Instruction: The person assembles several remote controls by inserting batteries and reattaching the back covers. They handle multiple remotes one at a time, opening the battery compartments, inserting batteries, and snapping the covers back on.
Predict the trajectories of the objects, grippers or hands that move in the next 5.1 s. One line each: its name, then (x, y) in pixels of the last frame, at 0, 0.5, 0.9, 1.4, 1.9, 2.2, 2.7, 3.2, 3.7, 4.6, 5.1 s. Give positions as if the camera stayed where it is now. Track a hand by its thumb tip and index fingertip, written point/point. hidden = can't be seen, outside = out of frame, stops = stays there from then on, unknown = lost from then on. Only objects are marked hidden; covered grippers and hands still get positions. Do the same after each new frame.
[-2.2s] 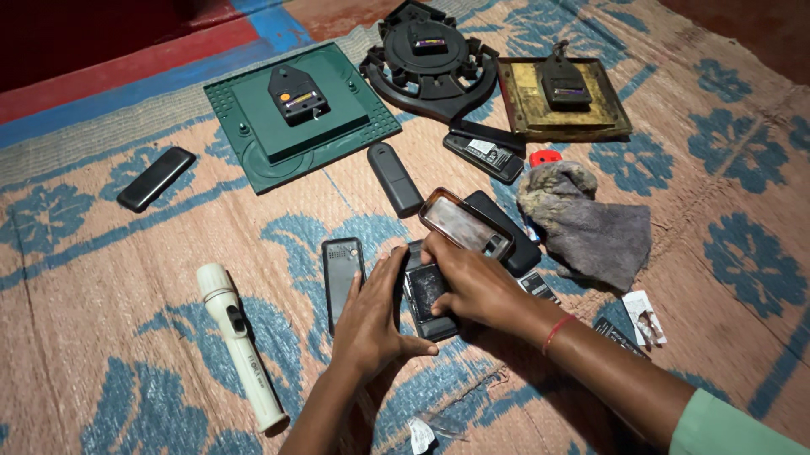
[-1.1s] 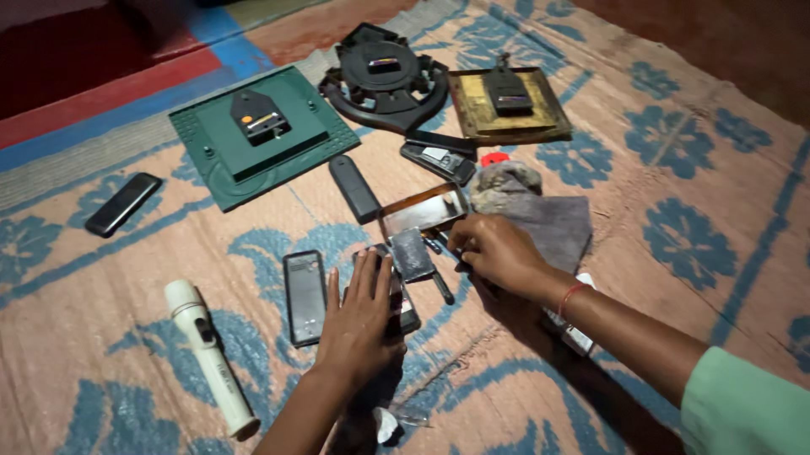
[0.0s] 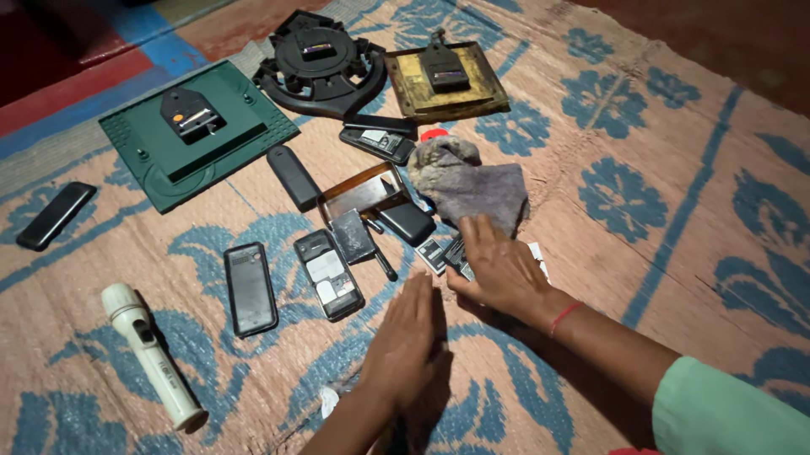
black keypad phone: (328, 274) (328, 274) (328, 274) (328, 274) (328, 274) (328, 274) (328, 274) (305, 273) (306, 275) stops
black phone battery with white label: (461, 258) (402, 267) (381, 269) (369, 277) (322, 249) (302, 237) (311, 246) (313, 262) (315, 266) (317, 276) (320, 276)
left hand: (440, 350)/(423, 276) (391, 305)/(397, 274) (377, 315)/(379, 290) (357, 318)/(361, 286) (314, 274)/(309, 252) (295, 261)/(300, 245) (287, 266)/(289, 245) (314, 309)/(284, 242) (325, 324)/(287, 251) (325, 327)/(290, 250) (325, 320)/(289, 251)
right hand: (445, 270)/(467, 215) (397, 295)/(401, 242) (374, 243)/(377, 250) (357, 249)/(380, 271) (310, 228)/(330, 242) (295, 229)/(302, 231) (301, 248)/(320, 238) (308, 281)/(319, 235) (308, 283)/(323, 238) (311, 297)/(327, 247) (325, 292)/(329, 241)

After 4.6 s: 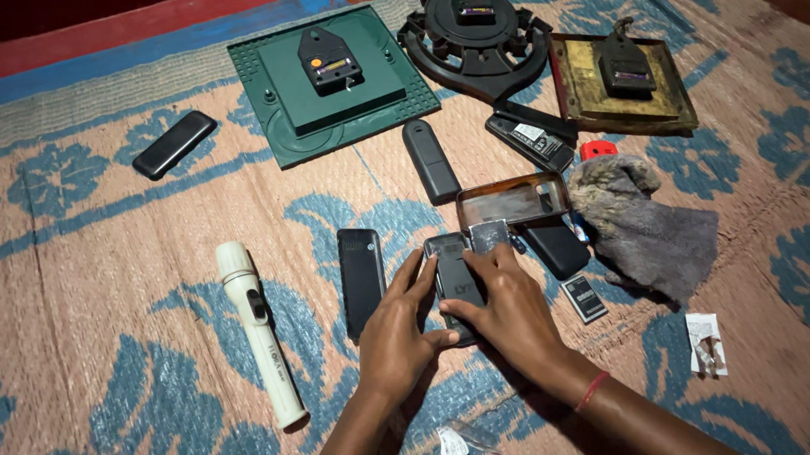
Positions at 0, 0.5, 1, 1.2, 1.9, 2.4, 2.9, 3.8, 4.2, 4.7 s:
black keypad phone: (454, 288) (459, 290) (458, 287) (457, 289) (457, 287) (464, 295) (457, 290) (465, 307) (473, 312) (473, 312)
black phone battery with white label: (457, 286) (460, 287) (458, 289) (458, 292) (454, 291) (459, 297) (455, 298) (467, 304) (467, 304) hidden
dark phone back cover with speaker grille: (361, 279) (361, 279) (361, 279) (361, 279) (361, 279) (361, 279) (361, 279) (350, 286) (418, 278) (486, 300)
left hand: (460, 349)/(433, 249) (462, 341)/(432, 250) (471, 340)/(448, 273) (461, 324)/(451, 275) (463, 323)/(450, 256) (454, 327)/(449, 269) (465, 353)/(441, 279) (361, 342)/(343, 305) (392, 268)/(422, 273) (381, 293)/(401, 292)
right hand: (444, 308)/(469, 253) (461, 305)/(473, 247) (460, 308)/(463, 273) (461, 309)/(463, 275) (464, 298)/(470, 294) (476, 314)/(466, 269) (456, 298)/(461, 297) (466, 310)/(459, 286) (452, 259)/(444, 246) (482, 259)/(482, 244)

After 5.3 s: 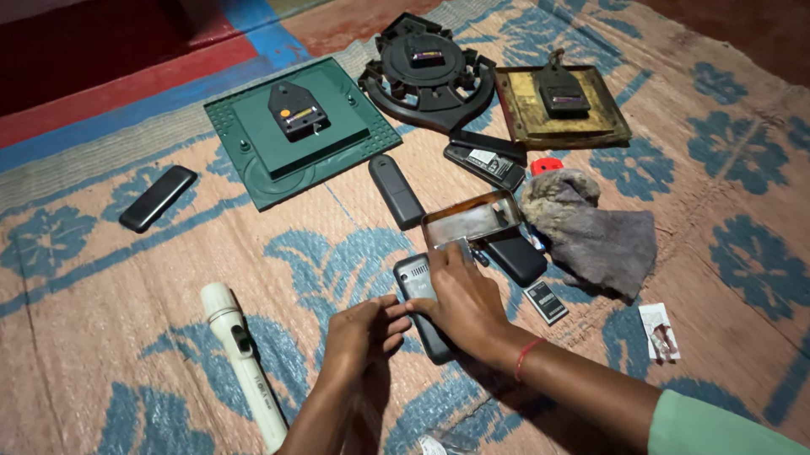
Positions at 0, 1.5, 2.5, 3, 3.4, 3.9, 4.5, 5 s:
black keypad phone: (425, 307) (434, 338) (434, 315) (414, 263) (421, 256) (386, 278) (410, 289) (375, 272)
dark phone back cover with speaker grille: (425, 307) (434, 337) (434, 316) (414, 263) (421, 256) (387, 278) (410, 289) (375, 272)
translucent brown phone case: (471, 221) (471, 221) (471, 221) (471, 221) (471, 221) (464, 231) (458, 246) (443, 276)
left hand: (375, 300)/(395, 298) (442, 350)/(403, 299) (441, 333)/(429, 313) (423, 284)/(403, 268) (425, 274)/(407, 261) (392, 276)/(385, 279) (394, 281)/(402, 273) (380, 273)/(389, 254)
right hand: (411, 305)/(437, 253) (418, 337)/(423, 278) (432, 252)/(428, 252) (435, 280)/(430, 275) (441, 291)/(426, 259) (473, 247)/(475, 223) (460, 234)/(471, 221) (418, 320)/(425, 237)

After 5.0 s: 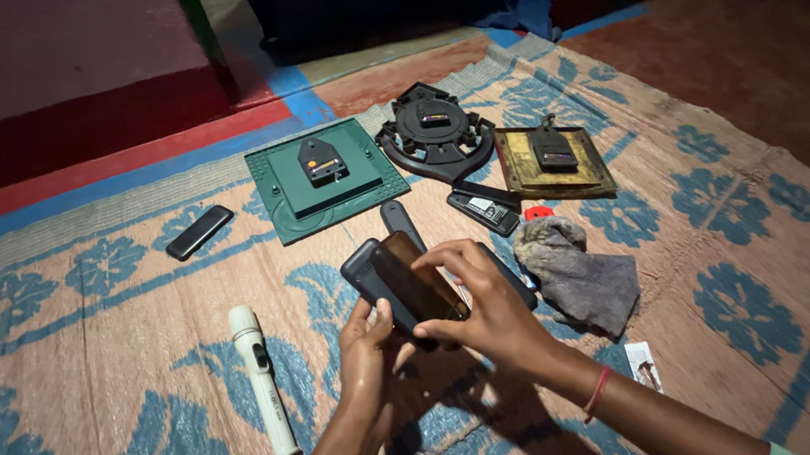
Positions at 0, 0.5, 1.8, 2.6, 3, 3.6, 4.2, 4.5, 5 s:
black keypad phone: (380, 291) (402, 311) (429, 322) (436, 331) (447, 330) (442, 345) (389, 292) (379, 285) (380, 282)
dark phone back cover with speaker grille: (380, 291) (402, 311) hidden hidden hidden hidden hidden hidden hidden
translucent brown phone case: (420, 281) (431, 298) (424, 324) (432, 332) (444, 331) (437, 345) (387, 290) (378, 282) (375, 282)
left hand: (386, 299)/(395, 284) (372, 295)/(402, 292) (431, 313)/(429, 295) (436, 320)/(440, 312) (452, 336)/(443, 326) (430, 308)/(441, 321) (389, 293)/(391, 288) (388, 287)/(380, 280) (370, 277)/(392, 293)
right hand: (416, 336)/(422, 268) (464, 295)/(406, 267) (425, 296)/(415, 254) (432, 278)/(433, 280) (436, 255)/(470, 302) (423, 251)/(443, 283) (419, 313)/(423, 296) (400, 324)/(412, 272) (412, 330)/(389, 293)

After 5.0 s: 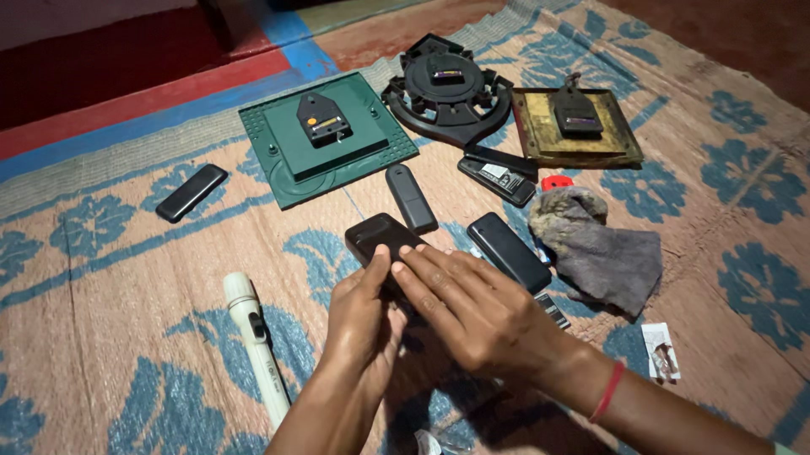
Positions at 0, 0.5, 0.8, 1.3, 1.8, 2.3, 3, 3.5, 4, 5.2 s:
black keypad phone: (390, 248) (387, 253) (386, 255) (369, 255) (398, 239) (396, 242) (370, 213) (359, 241) (363, 238) (425, 243)
translucent brown phone case: (390, 248) (387, 253) (386, 255) (369, 255) (398, 239) (396, 242) (370, 213) (359, 241) (363, 238) (425, 243)
left hand: (378, 242)/(401, 259) (380, 251)/(394, 258) (382, 253)/(396, 259) (366, 245)/(384, 251) (388, 235)/(404, 226) (381, 243)/(405, 241) (359, 221)/(373, 217) (383, 252)/(361, 238) (376, 248)/(370, 246) (423, 234)/(430, 239)
right hand: (425, 302)/(402, 260) (418, 313)/(402, 276) (412, 313)/(398, 283) (412, 318)/(388, 277) (409, 290)/(407, 294) (398, 323)/(400, 282) (403, 284)/(397, 266) (404, 290)/(403, 281) (407, 285)/(415, 276) (420, 170)/(420, 210)

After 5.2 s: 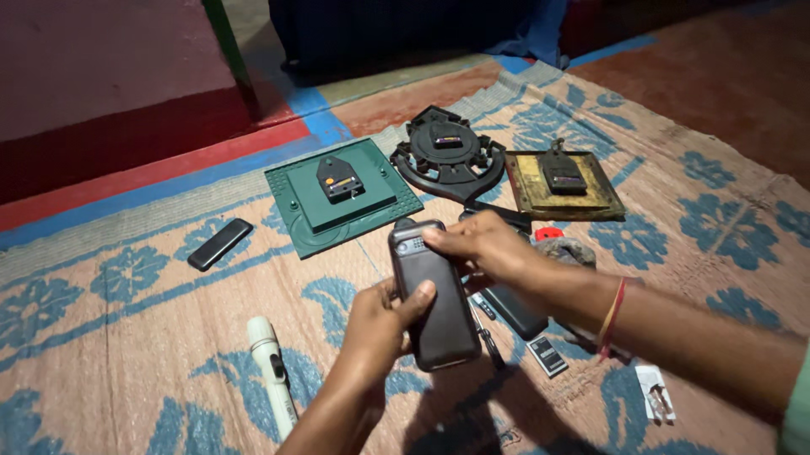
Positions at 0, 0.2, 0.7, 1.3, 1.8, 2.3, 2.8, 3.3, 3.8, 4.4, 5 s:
black keypad phone: (432, 296) (416, 266) (396, 254) (368, 273) (371, 257) (375, 258) (378, 252) (388, 249) stops
translucent brown phone case: (432, 296) (416, 266) (396, 254) (368, 273) (371, 257) (375, 258) (378, 252) (388, 249) stops
gray remote control: hidden hidden hidden (399, 220) (394, 225) (399, 224) (422, 228) stops
slim black back cover: (500, 212) (500, 212) (500, 212) (500, 212) (500, 212) (500, 212) (500, 212) (500, 212) (492, 213) (486, 215) (482, 225)
left hand: (429, 287)/(435, 292) (407, 254)/(418, 257) (394, 251)/(389, 239) (379, 286)/(365, 263) (387, 295)/(362, 246) (388, 302)/(361, 280) (399, 297)/(389, 248) (455, 267)/(441, 233) (467, 274)/(457, 252) (461, 293)/(452, 276) (459, 296)/(453, 279)
right hand: (426, 232)/(427, 266) (436, 216)/(437, 235) (454, 293)/(444, 250) (423, 271)/(404, 236) (415, 284)/(412, 233) (420, 283)/(414, 245) (528, 270)/(523, 255) (554, 234)/(545, 222) (516, 255)/(520, 233) (499, 256)/(503, 215) (484, 246)/(503, 221)

